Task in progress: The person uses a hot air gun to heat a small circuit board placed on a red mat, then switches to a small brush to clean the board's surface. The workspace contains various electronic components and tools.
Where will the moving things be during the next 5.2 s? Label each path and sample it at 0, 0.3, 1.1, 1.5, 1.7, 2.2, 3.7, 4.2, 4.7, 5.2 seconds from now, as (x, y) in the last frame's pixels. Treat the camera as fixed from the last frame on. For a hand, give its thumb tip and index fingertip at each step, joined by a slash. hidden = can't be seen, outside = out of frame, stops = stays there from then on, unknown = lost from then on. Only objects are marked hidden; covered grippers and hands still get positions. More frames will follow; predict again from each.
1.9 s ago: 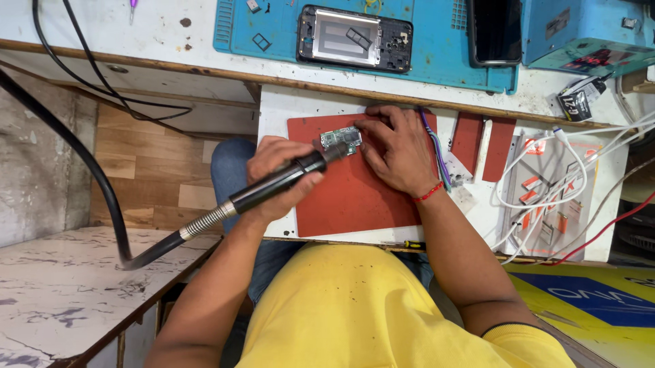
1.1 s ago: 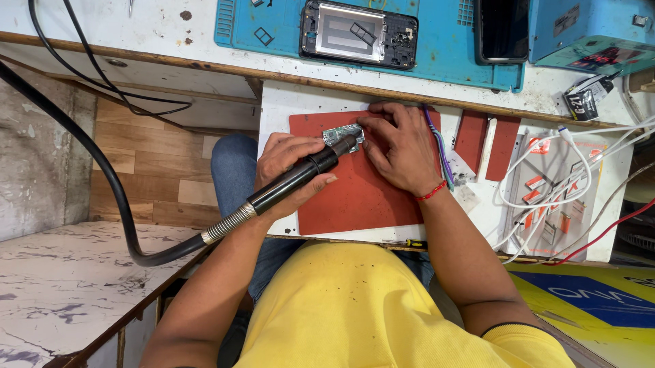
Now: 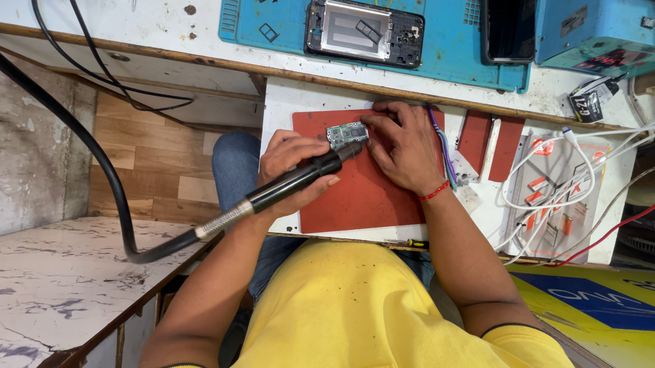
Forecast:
black hot air gun: (293, 181) (284, 174) (291, 179) (280, 176) (275, 175) (282, 175) hidden (142, 32) stops
small green circuit board: (347, 135) (347, 135) (347, 135) (350, 133) (356, 129) (363, 128) (366, 131) (366, 131) (366, 134) (361, 138)
purple and teal toothbrush: (443, 145) (443, 145) (443, 145) (443, 145) (443, 145) (443, 145) (443, 145) (450, 148) (419, 164) (415, 164)
left hand: (336, 179)/(323, 149) (328, 171)/(315, 145) (329, 171)/(314, 145) (325, 170)/(311, 143) stops
right hand: (369, 141)/(365, 119) (369, 141)/(365, 119) (371, 141)/(366, 118) (371, 137)/(368, 114) (379, 137)/(377, 113) (384, 135)/(382, 112) (437, 178)/(454, 157) (450, 178)/(463, 163) (442, 187)/(454, 172) (432, 175)/(432, 165)

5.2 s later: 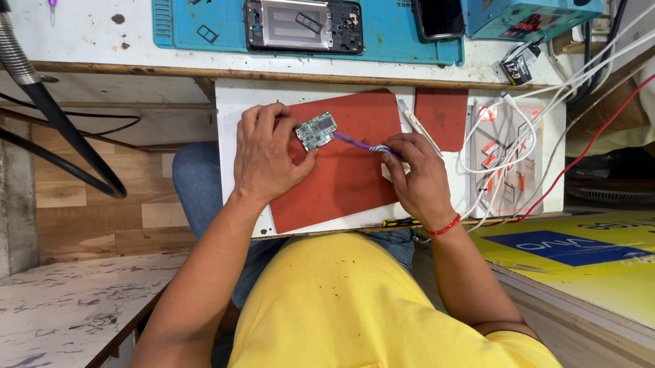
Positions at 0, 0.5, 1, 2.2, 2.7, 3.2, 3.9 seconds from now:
purple and teal toothbrush: (370, 147) (373, 139) (369, 145) (351, 136) (338, 146) (333, 160) (329, 155)
right hand: (389, 155)/(387, 146) (386, 151)/(379, 141) (385, 154)/(365, 144) (369, 169)/(342, 140) (361, 164)/(338, 137) (366, 171)/(339, 148) (362, 177)/(333, 148)

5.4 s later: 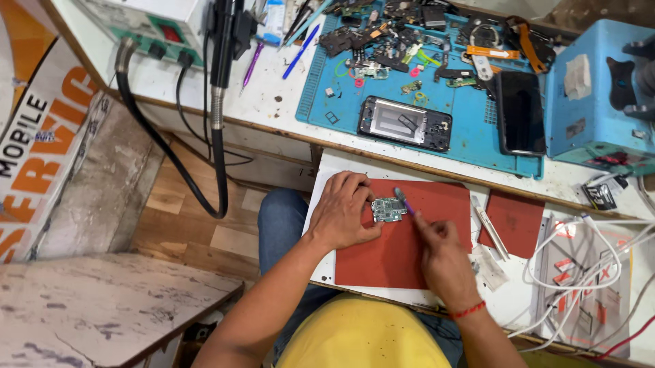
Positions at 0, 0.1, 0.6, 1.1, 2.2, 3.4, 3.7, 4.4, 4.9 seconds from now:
purple and teal toothbrush: (414, 217) (400, 235) (410, 223) (402, 219) (415, 215) (411, 221) (400, 231) (400, 231) (419, 215)

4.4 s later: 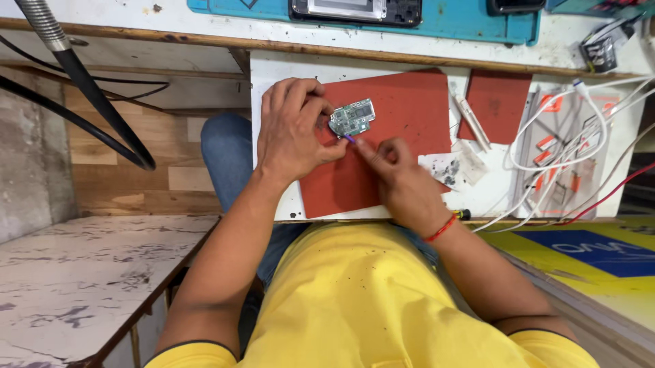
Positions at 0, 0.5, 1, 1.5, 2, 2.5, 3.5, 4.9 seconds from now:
purple and teal toothbrush: (361, 147) (379, 124) (365, 128) (366, 137) (360, 146) (380, 136) (362, 125) (363, 144)
left hand: (339, 142)/(324, 117) (340, 142)/(326, 117) (342, 145)/(329, 110) (341, 142)/(330, 113) (338, 143)/(326, 114) (390, 171)/(380, 144) outside/(499, 329) (333, 149)/(319, 121)
right hand: (387, 163)/(362, 134) (394, 159)/(370, 130) (386, 164)/(365, 134) (391, 161)/(368, 128) (391, 160)/(366, 133) (393, 153)/(377, 126) (375, 148)/(363, 127) (386, 169)/(359, 132)

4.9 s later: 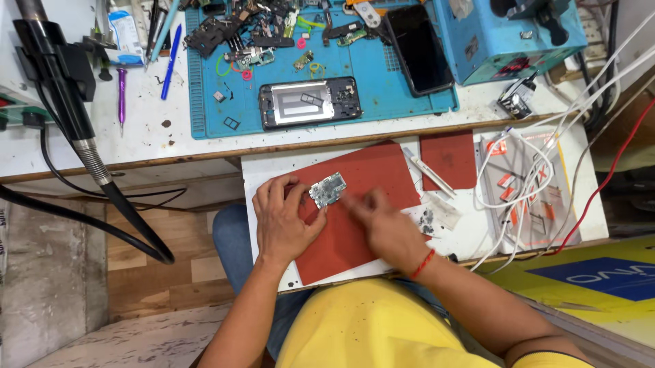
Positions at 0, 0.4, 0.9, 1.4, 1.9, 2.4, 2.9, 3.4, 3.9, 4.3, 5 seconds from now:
purple and teal toothbrush: (348, 201) (339, 208) (343, 203) (350, 184) (350, 180) (350, 177) (351, 177) (347, 187) (346, 183) (346, 192) (351, 202)
right hand: (373, 220)/(342, 192) (371, 215)/(341, 191) (366, 212)/(338, 186) (368, 212)/(340, 188) (370, 207)/(344, 184) (370, 206)/(346, 183) (368, 206)/(347, 184) (367, 210)/(341, 188) (370, 210)/(345, 189) (366, 203)/(343, 187) (372, 211)/(341, 190)

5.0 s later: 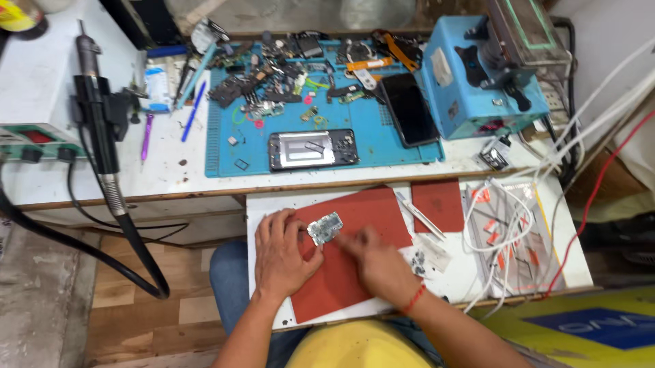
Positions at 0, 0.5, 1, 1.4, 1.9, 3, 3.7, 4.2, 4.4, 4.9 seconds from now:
small green circuit board: (325, 228) (325, 224) (322, 237) (325, 224) (325, 226) (326, 228) (329, 214) (328, 222) (329, 226) (331, 227)
purple and teal toothbrush: (344, 242) (348, 227) (346, 238) (335, 242) (336, 226) (347, 231) (343, 228) (347, 234) (338, 246) (344, 247)
left hand: (317, 246)/(301, 226) (317, 248)/(303, 227) (322, 252)/(306, 224) (319, 244)/(304, 222) (320, 245)/(304, 218) (319, 242)/(307, 220) (323, 235)/(309, 216) (322, 238)/(309, 219) (322, 243)/(309, 221) (325, 245)/(311, 224)
right hand: (364, 252)/(336, 230) (365, 252)/(340, 229) (361, 249)/(335, 228) (366, 248)/(337, 228) (356, 246)/(329, 225) (368, 249)/(343, 222) (372, 243)/(346, 220) (365, 246)/(342, 225) (360, 256)/(336, 237) (368, 258)/(341, 235)

